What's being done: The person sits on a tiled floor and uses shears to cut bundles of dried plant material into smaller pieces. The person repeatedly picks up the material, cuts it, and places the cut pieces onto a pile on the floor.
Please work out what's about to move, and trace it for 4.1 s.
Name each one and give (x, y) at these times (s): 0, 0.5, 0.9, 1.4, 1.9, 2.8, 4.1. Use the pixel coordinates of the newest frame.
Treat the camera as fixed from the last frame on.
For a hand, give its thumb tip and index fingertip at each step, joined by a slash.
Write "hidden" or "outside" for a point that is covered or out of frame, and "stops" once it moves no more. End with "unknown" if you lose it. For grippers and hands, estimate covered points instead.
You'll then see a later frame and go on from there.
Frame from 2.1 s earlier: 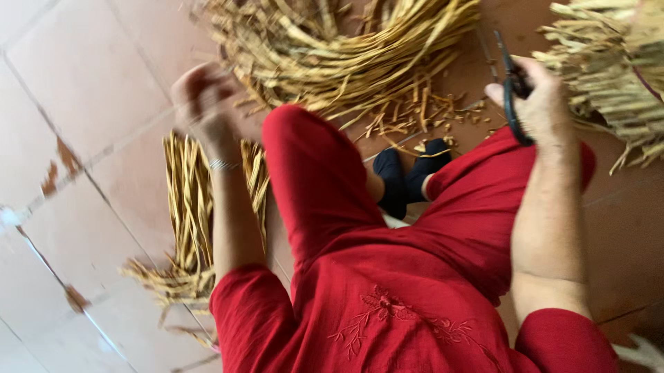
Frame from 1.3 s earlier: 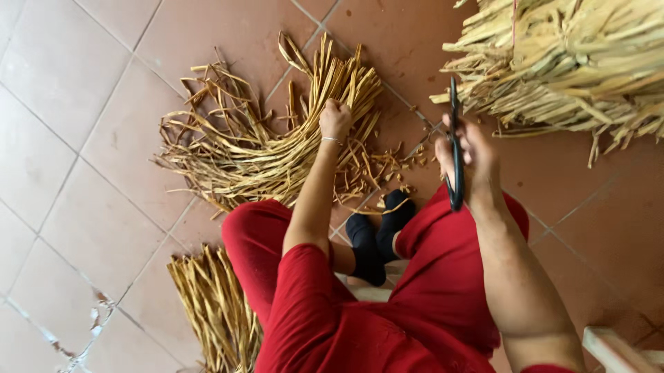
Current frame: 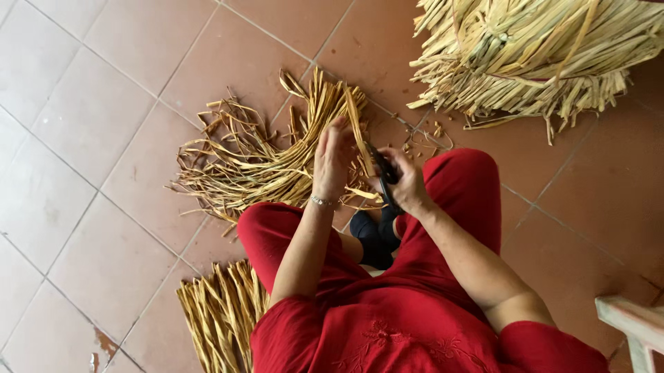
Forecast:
black-handled shears: (381, 171) (417, 171) (413, 172) (403, 177) (398, 175) (429, 158) (405, 147)
handful of dried plant strips: (358, 130) (379, 130) (385, 141) (380, 146) (371, 149) (303, 138) (353, 140)
left hand: (336, 131)/(347, 119) (370, 143)/(374, 142) (377, 153)/(383, 153) (373, 156)/(382, 158) (366, 159)/(372, 163) (316, 141)/(318, 144) (357, 155)/(354, 149)
right hand: (370, 178)/(378, 153) (413, 175)/(401, 142) (402, 174)/(396, 144) (398, 166)/(385, 164) (386, 175)/(384, 151) (430, 142)/(414, 144) (382, 154)/(392, 129)

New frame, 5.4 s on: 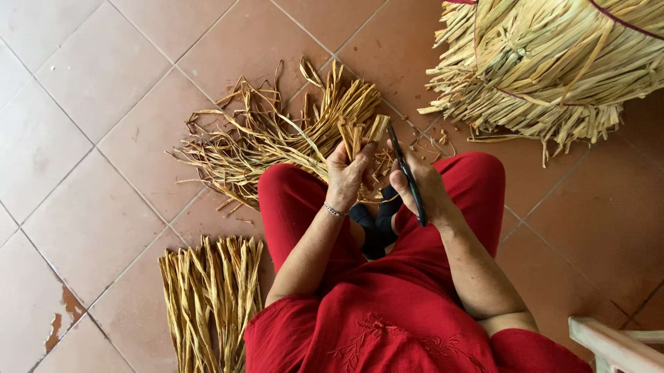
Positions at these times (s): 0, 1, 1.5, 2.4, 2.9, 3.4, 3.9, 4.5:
black-handled shears: (406, 173) (403, 174) (409, 169) (431, 143) (414, 179) (410, 175) stops
handful of dried plant strips: (360, 138) (362, 139) (366, 141) (376, 153) (372, 143) stops
left hand: (369, 148)/(371, 143) (372, 150)/(374, 147) (376, 154)/(378, 150) (388, 158)/(390, 150) (379, 149)/(382, 147) (380, 152)/(384, 153) stops
right hand: (393, 174)/(393, 141) (394, 174)/(392, 151) (402, 165)/(395, 150) (400, 146)/(420, 122) (401, 177)/(398, 145) (402, 172)/(397, 154) (400, 172)/(398, 148) (400, 173)/(396, 154)

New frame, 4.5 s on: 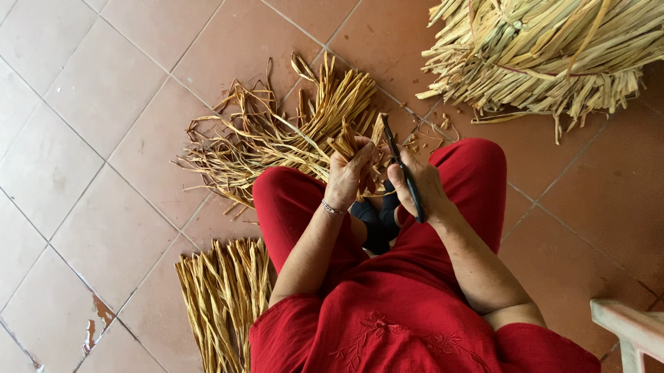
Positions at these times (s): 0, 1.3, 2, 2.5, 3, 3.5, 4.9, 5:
black-handled shears: (402, 166) (421, 140) (419, 147) (400, 173) (396, 174) (396, 172) stops
handful of dried plant strips: (359, 140) (376, 138) (366, 134) (356, 138) stops
right hand: (391, 165)/(389, 145) (390, 146)/(409, 118) (397, 148)/(401, 124) (384, 174)/(386, 145) (386, 174)/(383, 149) (386, 171)/(385, 145) (391, 160)/(381, 167) (395, 161)/(382, 155)

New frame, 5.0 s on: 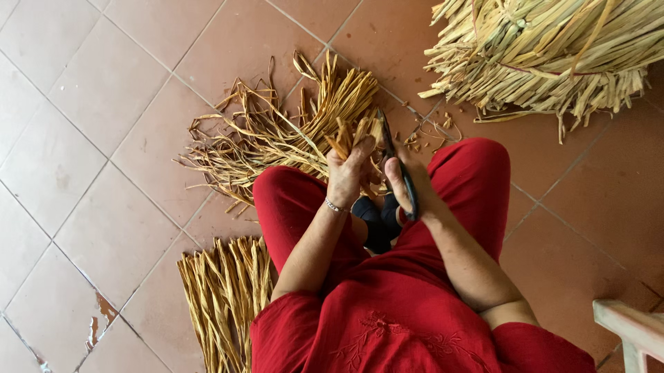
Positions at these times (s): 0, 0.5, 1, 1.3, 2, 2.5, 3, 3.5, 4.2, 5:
black-handled shears: (396, 166) (424, 157) (425, 136) (425, 134) (403, 171) (399, 170) (398, 165) (417, 151) (430, 136) (457, 101)
handful of dried plant strips: (354, 135) (366, 137) (381, 144) (372, 139) (352, 127) (350, 128) (355, 133) (374, 136) (380, 140) (332, 71)
left hand: (366, 142)/(369, 140) (375, 144)/(374, 134) (387, 149)/(391, 122) (382, 145)/(386, 131) (366, 135)/(371, 137) (363, 135)/(371, 141) (369, 139)/(377, 149) (391, 150)/(384, 126) (392, 156)/(392, 143) (350, 80)/(356, 76)
right hand: (397, 158)/(385, 152) (404, 153)/(407, 133) (400, 140)/(415, 112) (401, 139)/(413, 110) (386, 172)/(388, 140) (385, 172)/(388, 142) (389, 164)/(388, 145) (385, 155)/(403, 124) (402, 139)/(418, 112) (421, 106)/(429, 77)

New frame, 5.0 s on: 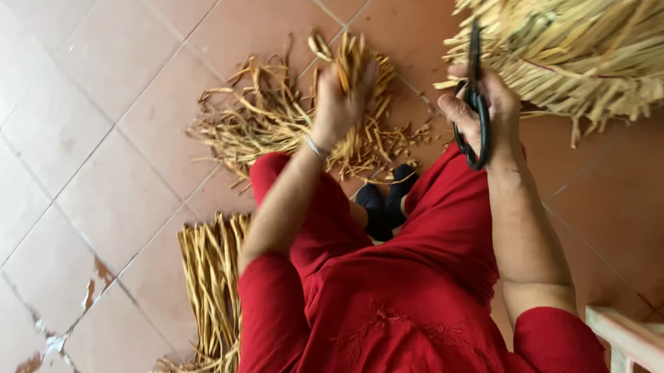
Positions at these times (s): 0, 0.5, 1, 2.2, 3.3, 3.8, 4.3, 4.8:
black-handled shears: (473, 102) (448, 51) (396, 35) (346, 135) (511, 61) (397, 172) (387, 209) (369, 188)
handful of dried plant strips: (351, 62) (340, 57) (326, 51) (270, 213) (312, 142) (306, 128) (280, 118) (281, 117)
right hand: (436, 104)/(447, 76) (432, 63)/(434, 22) (415, 36)/(350, 8) (335, 157)/(321, 131) (546, 67)/(498, 36) (402, 174)/(376, 158) (390, 192)/(364, 199) (384, 166)/(346, 180)

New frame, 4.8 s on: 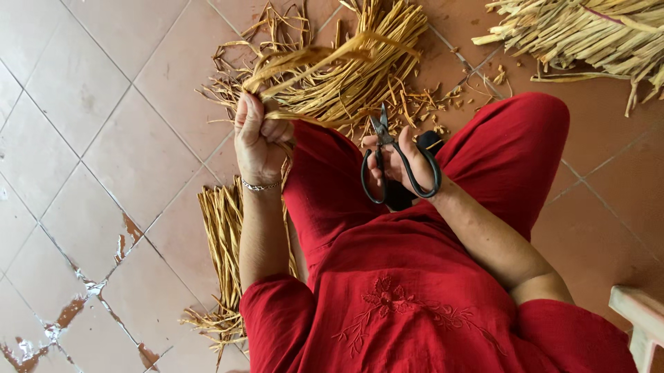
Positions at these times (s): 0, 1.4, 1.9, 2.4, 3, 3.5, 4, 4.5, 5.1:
black-handled shears: (392, 153) (428, 121) (414, 137) (414, 118) (418, 148) (389, 142) (401, 150) (384, 145) (404, 134)
handful of dried plant strips: (290, 70) (299, 70) (292, 81) (311, 98) (304, 96) (308, 108) (301, 116) (310, 122) (304, 126)
left hand: (248, 99)/(255, 104) (256, 102)/(263, 100) (260, 95)/(289, 99) (293, 103)/(315, 122) (285, 98)/(301, 104) (295, 111)/(305, 116) (277, 111)/(285, 114) (284, 122)/(291, 126) (275, 122)/(284, 126)
right hand: (411, 128)/(366, 143) (438, 104)/(403, 95) (405, 146)/(389, 112) (410, 114)/(387, 95) (422, 151)/(390, 124) (373, 146)/(373, 113) (410, 133)/(375, 126) (404, 116)/(353, 137) (402, 114)/(382, 123)

